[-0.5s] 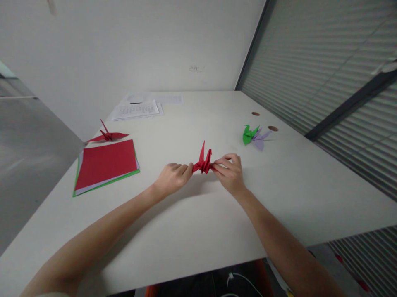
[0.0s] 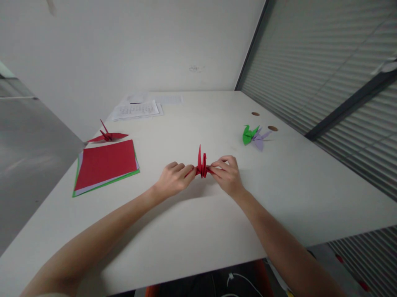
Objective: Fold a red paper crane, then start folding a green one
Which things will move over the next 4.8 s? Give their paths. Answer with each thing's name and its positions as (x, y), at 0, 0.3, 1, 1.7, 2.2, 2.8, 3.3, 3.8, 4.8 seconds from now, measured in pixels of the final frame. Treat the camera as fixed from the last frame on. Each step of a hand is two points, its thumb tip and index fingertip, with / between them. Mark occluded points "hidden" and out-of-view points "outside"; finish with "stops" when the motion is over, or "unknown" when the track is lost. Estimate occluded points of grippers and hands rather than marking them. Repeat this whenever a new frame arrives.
red paper crane: (202, 168) (202, 168) (203, 165) (204, 165) (203, 165) (215, 165) (211, 170) (226, 158) (208, 162)
left hand: (194, 172)/(195, 170) (194, 172)/(191, 171) (193, 172)/(189, 172) (190, 170)/(189, 171) (190, 170)/(189, 172) (198, 164)/(203, 180) (219, 189)/(222, 203) (221, 195)/(221, 206) (196, 166)/(198, 167)
right hand: (208, 169)/(204, 170) (206, 171)/(205, 174) (209, 167)/(207, 168) (211, 166)/(207, 166) (211, 165)/(208, 167) (215, 161)/(214, 161) (210, 166)/(210, 166) (218, 158)/(218, 155) (216, 162)/(216, 155)

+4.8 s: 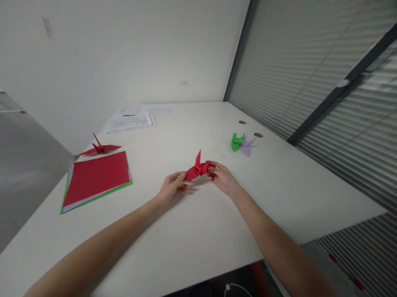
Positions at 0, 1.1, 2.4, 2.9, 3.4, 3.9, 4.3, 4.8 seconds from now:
red paper crane: (198, 170) (262, 146) stops
green paper sheet: hidden hidden hidden (125, 184) (122, 182) (129, 170) (134, 181) (176, 178)
left hand: (188, 174)/(189, 175) (192, 182)/(192, 187) (119, 185)/(121, 181) (119, 184)/(120, 182) (118, 184)/(121, 180) (120, 187)/(129, 182) (116, 186)/(129, 181) (117, 185)/(125, 181)
right hand: (206, 169)/(206, 162) (202, 166)/(203, 166) (190, 180)/(186, 182) (140, 184)/(136, 185) (130, 183)/(129, 184) (132, 189)/(136, 185) (153, 189)/(157, 186) (203, 187)/(202, 189)

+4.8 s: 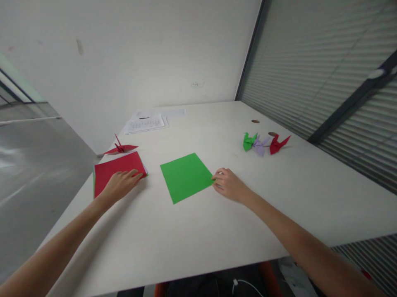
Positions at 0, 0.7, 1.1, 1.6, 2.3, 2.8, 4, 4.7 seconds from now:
green paper sheet: (187, 176) (213, 191) (212, 190) (214, 195) (215, 208) (216, 205) stops
left hand: (135, 180)/(141, 177) (205, 221)/(206, 208) (207, 229)/(209, 207) (209, 221)/(211, 212) (221, 286)/(234, 237) (227, 296)/(228, 239) (219, 272)/(226, 248) (222, 273)/(228, 238)
right hand: (213, 185)/(212, 187) (238, 216)/(231, 203) (236, 208)/(232, 204) (242, 191)/(239, 194) (212, 177)/(212, 179) (211, 175)/(212, 176) stops

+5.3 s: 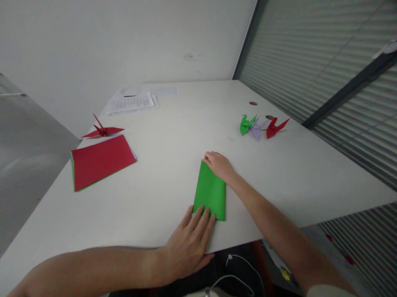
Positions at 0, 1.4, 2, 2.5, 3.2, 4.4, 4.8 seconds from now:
left hand: (216, 255)/(216, 218) (217, 264)/(202, 221) (216, 257)/(204, 224) (219, 257)/(209, 218) (219, 262)/(205, 222) (221, 266)/(215, 220) (220, 264)/(217, 221)

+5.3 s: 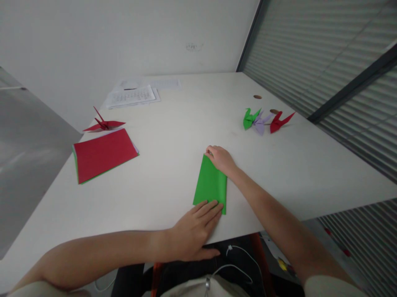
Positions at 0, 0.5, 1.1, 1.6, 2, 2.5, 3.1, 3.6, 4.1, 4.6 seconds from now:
left hand: (221, 255)/(223, 214) (222, 254)/(228, 211) (226, 251)/(227, 213) (225, 248)/(230, 212) (224, 247)/(231, 212) (224, 247)/(233, 206) stops
right hand: (206, 154)/(207, 155) (206, 154)/(207, 155) (205, 154)/(206, 155) (206, 154)/(207, 154) (206, 153)/(209, 152) (205, 150)/(211, 148) (217, 138)/(217, 140) (204, 156)/(206, 144) (218, 139)/(216, 135) (207, 156)/(203, 144)

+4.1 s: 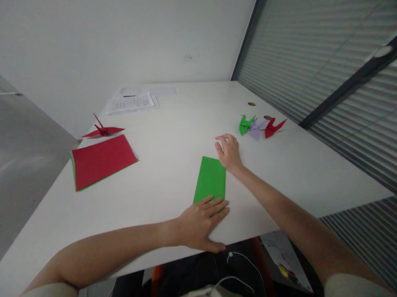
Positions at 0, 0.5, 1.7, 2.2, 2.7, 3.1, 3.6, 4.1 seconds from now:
green paper sheet: (211, 181) (211, 182) (217, 139) (203, 174) (215, 201) (216, 202) (208, 178) (204, 173)
left hand: (225, 252)/(231, 209) (225, 252)/(231, 210) (221, 251)/(239, 239) (216, 207)/(215, 190) (212, 207)/(217, 192) (211, 207)/(212, 188) (213, 214)/(216, 189) (201, 191)/(209, 183)
right hand: (216, 144)/(214, 140) (205, 161)/(201, 149) (239, 134)/(234, 133) (220, 204)/(216, 201) (226, 258)/(216, 225) (224, 250)/(213, 225) (229, 198)/(222, 198) (222, 183)/(212, 182)

